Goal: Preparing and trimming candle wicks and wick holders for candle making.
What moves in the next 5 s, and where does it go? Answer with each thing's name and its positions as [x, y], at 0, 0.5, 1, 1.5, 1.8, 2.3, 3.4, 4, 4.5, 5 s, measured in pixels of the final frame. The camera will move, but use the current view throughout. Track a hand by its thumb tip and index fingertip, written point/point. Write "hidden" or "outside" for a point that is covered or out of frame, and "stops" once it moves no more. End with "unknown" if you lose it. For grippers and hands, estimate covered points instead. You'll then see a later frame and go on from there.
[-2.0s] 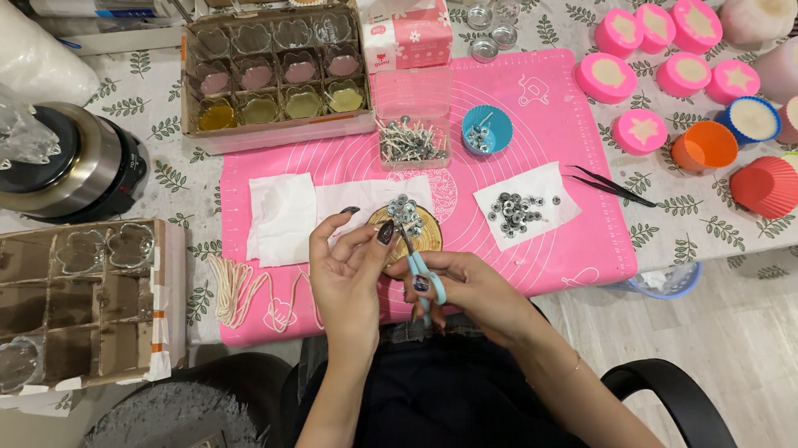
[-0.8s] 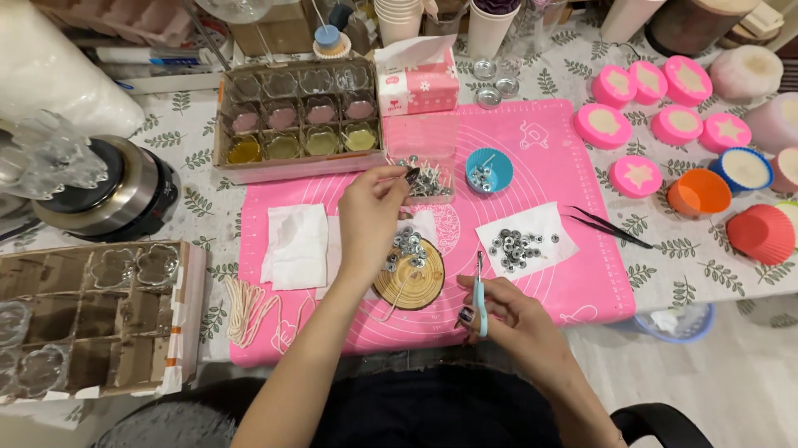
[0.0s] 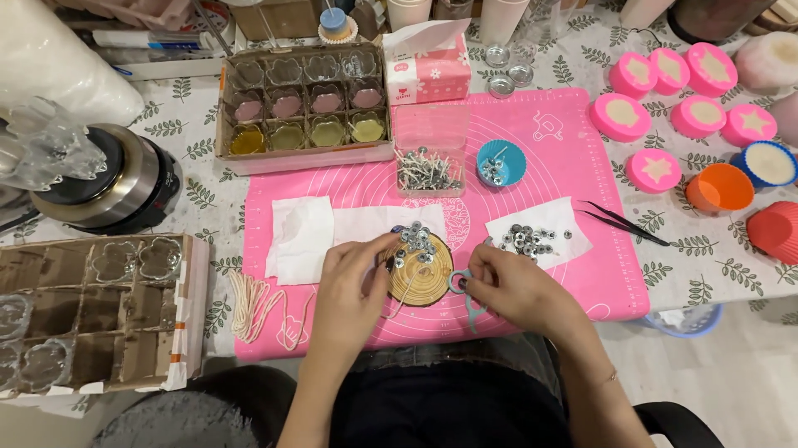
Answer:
light blue scissors: [466, 286] [472, 280] [480, 271] stops
long white wick string: [405, 294] [412, 289] [424, 299] [432, 284] [425, 304] [419, 307] [420, 307] [419, 309] [423, 300] [408, 297]
small metal wick holder: hidden hidden [409, 243] [395, 230] [408, 243] [413, 243] [414, 241] [420, 249] [412, 249] [406, 249]
left hand: [384, 270]/[393, 235] [401, 247]/[399, 218] [403, 246]/[405, 220] [388, 244]/[383, 224] [395, 257]/[400, 236] [404, 260]/[405, 232] [403, 258]/[407, 240] [409, 263]/[397, 232] [400, 260]/[384, 230] [395, 264]/[373, 233]
right hand: [468, 286]/[483, 282] [444, 273]/[437, 263] [464, 277]/[451, 266] [459, 273]/[446, 258] [440, 277]/[423, 248] [433, 277]/[444, 249] [430, 267]/[434, 246] [429, 268]/[435, 242] [425, 265]/[423, 233] [414, 274]/[414, 231]

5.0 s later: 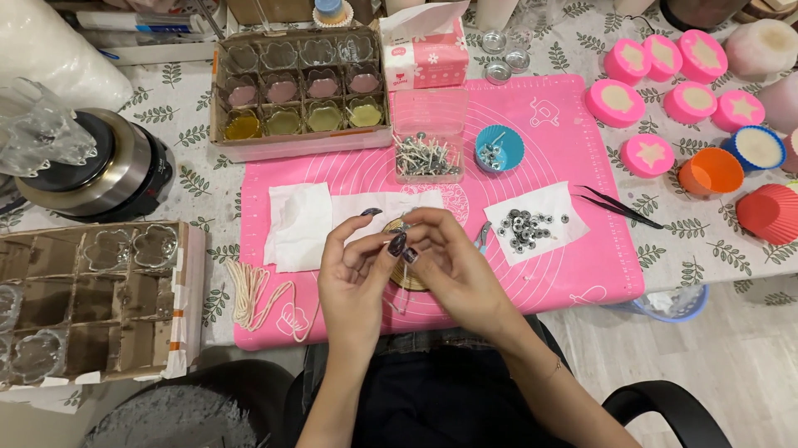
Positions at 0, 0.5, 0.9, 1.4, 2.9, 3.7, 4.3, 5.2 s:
light blue scissors: [479, 244] [479, 244] [479, 244] hidden [502, 253] [431, 278] [438, 273] [481, 246]
long white wick string: [405, 281] [415, 269] [414, 270] [416, 271] [424, 275] [402, 264] [410, 258] [397, 267]
left hand: [392, 249]/[369, 218] [393, 247]/[371, 221] [403, 256]/[386, 218] [403, 252]/[387, 221] [393, 247]/[378, 223] [390, 239]/[370, 215] [397, 236]/[373, 216] [371, 181]/[367, 160]
right hand: [411, 259]/[411, 216] [418, 243]/[411, 238] [419, 249]/[414, 238] [438, 257]/[435, 235] [499, 268]/[508, 243] [430, 281]/[406, 287] [422, 283]/[404, 281] [474, 256]/[495, 241]

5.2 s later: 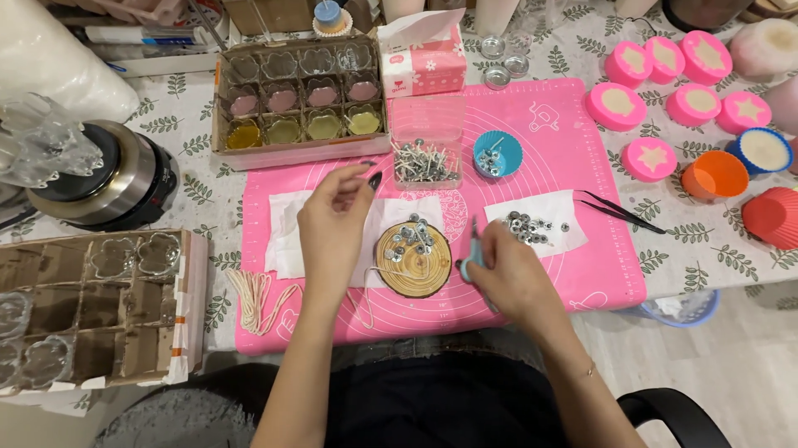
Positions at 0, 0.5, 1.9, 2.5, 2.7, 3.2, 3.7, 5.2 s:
long white wick string: [397, 273] [404, 274] [404, 279] [406, 274] [407, 271] [430, 249] [411, 273] [382, 279]
small metal wick holder: hidden [397, 235] [399, 228] [397, 227] [401, 227] [406, 228] [396, 232] [378, 238]
left hand: [368, 188]/[364, 168] [390, 245]/[386, 217] [387, 242]/[378, 218] [391, 239]/[376, 207] [394, 239]/[377, 205] [401, 241]/[361, 207] [392, 247]/[353, 208] [370, 246]/[359, 219]
right hand: [473, 261]/[494, 246] [427, 254]/[425, 231] [414, 253]/[419, 247] [411, 249]/[408, 245] [415, 245]/[410, 240] [416, 237]/[414, 238] [419, 246]/[425, 213] [426, 255]/[432, 216]

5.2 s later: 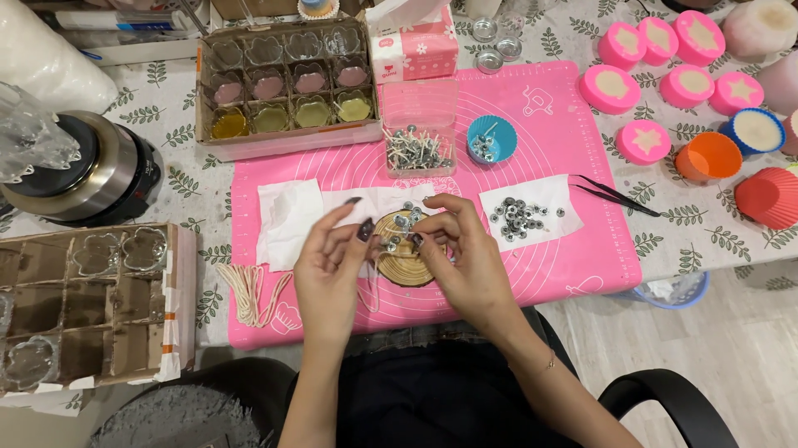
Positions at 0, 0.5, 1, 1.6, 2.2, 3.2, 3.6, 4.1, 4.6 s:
light blue scissors: hidden [459, 247] [458, 239] [454, 235] [402, 265] [469, 255] [474, 236] [450, 218] [450, 218]
long white wick string: [378, 268] [401, 256] [389, 248] [385, 247] [381, 247] [389, 254] [389, 254] [389, 254] [398, 249]
small metal wick holder: [373, 227] [390, 223] [377, 217] [369, 211] [376, 212] [393, 140] hidden hidden hidden
left hand: [365, 235]/[353, 207] [380, 236]/[365, 209] [367, 233]/[357, 211] [361, 225]/[351, 205] [367, 227]/[349, 208] [386, 156]/[374, 128] [371, 213]/[366, 184] [390, 229]/[389, 188] [392, 232]/[389, 194]
right hand: [423, 243]/[428, 203] [464, 257]/[472, 239] [469, 261]/[473, 229] [463, 244]/[459, 208] [410, 272]/[383, 276] [466, 282]/[446, 243] [474, 248]/[483, 216] [411, 255]/[419, 239] [414, 257]/[418, 249]

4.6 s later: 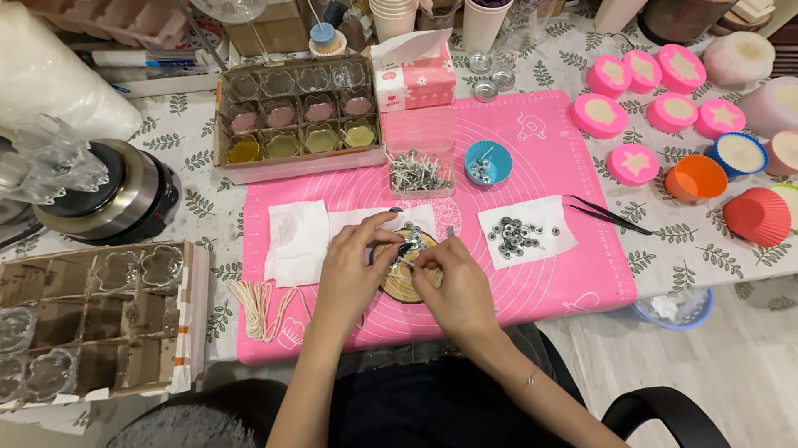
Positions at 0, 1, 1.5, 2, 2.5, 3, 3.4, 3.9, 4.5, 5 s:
light blue scissors: [451, 235] [451, 235] [451, 235] [451, 235] [451, 235] [451, 235] [451, 235] [454, 259] [451, 267] [463, 260]
long white wick string: [401, 264] [399, 268] [401, 271] [378, 270] [384, 273] [388, 276] [395, 261] [388, 256] stops
small metal wick holder: hidden hidden [391, 240] [375, 239] [385, 242] [390, 240] [388, 239] [373, 235] [372, 230] [371, 221]
left hand: [395, 249]/[393, 213] [374, 244]/[372, 217] [389, 244]/[373, 212] [361, 246]/[362, 219] [376, 250]/[359, 220] [378, 253]/[359, 222] [378, 253]/[359, 222] [363, 250]/[360, 233] [363, 244]/[359, 227] [363, 239]/[359, 221]
right hand: [417, 273]/[421, 266] [440, 263]/[441, 254] [437, 269]/[437, 259] [403, 261]/[402, 252] [396, 261]/[399, 255] [404, 256]/[409, 231] [477, 289]/[487, 268] [459, 275]/[471, 257] [461, 282]/[476, 271] [467, 277]/[484, 275]

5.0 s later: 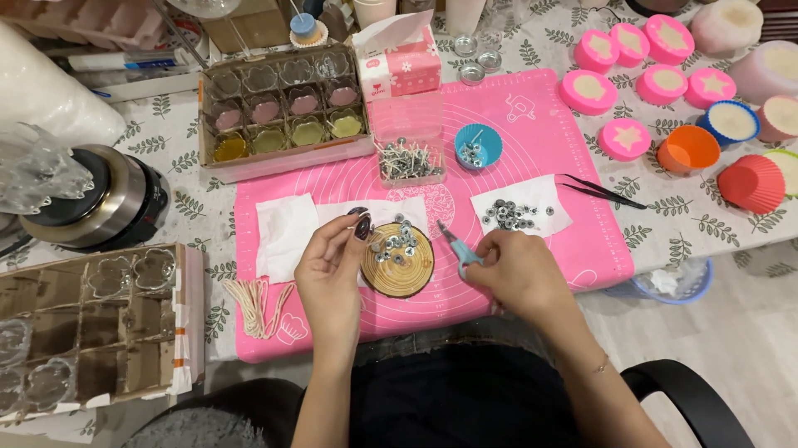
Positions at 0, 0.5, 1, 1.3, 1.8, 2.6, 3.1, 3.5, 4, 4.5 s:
light blue scissors: [463, 251] [434, 227] [389, 264] [387, 262] [388, 261] [469, 242] [441, 252] stops
long white wick string: [384, 246] [377, 251] [370, 252] [369, 252] [372, 251] [371, 259] [370, 271] [389, 289] [384, 308] [385, 304]
small metal wick holder: hidden hidden hidden hidden hidden hidden hidden hidden [398, 272] [395, 256]
left hand: [361, 236]/[355, 218] [358, 223]/[352, 208] [358, 225]/[350, 208] [358, 229]/[350, 210] [360, 228]/[354, 211] [380, 180]/[378, 157] [383, 251]/[377, 220] [385, 266]/[379, 238] [383, 275]/[377, 241] [379, 260]/[373, 234]
right hand: [468, 268]/[484, 266] [435, 236]/[419, 224] [401, 274]/[385, 288] [393, 271]/[381, 284] [391, 273]/[381, 285] [474, 255]/[489, 238] [447, 270]/[459, 263] [403, 283]/[393, 268] [443, 260]/[430, 261] [436, 264]/[424, 262]

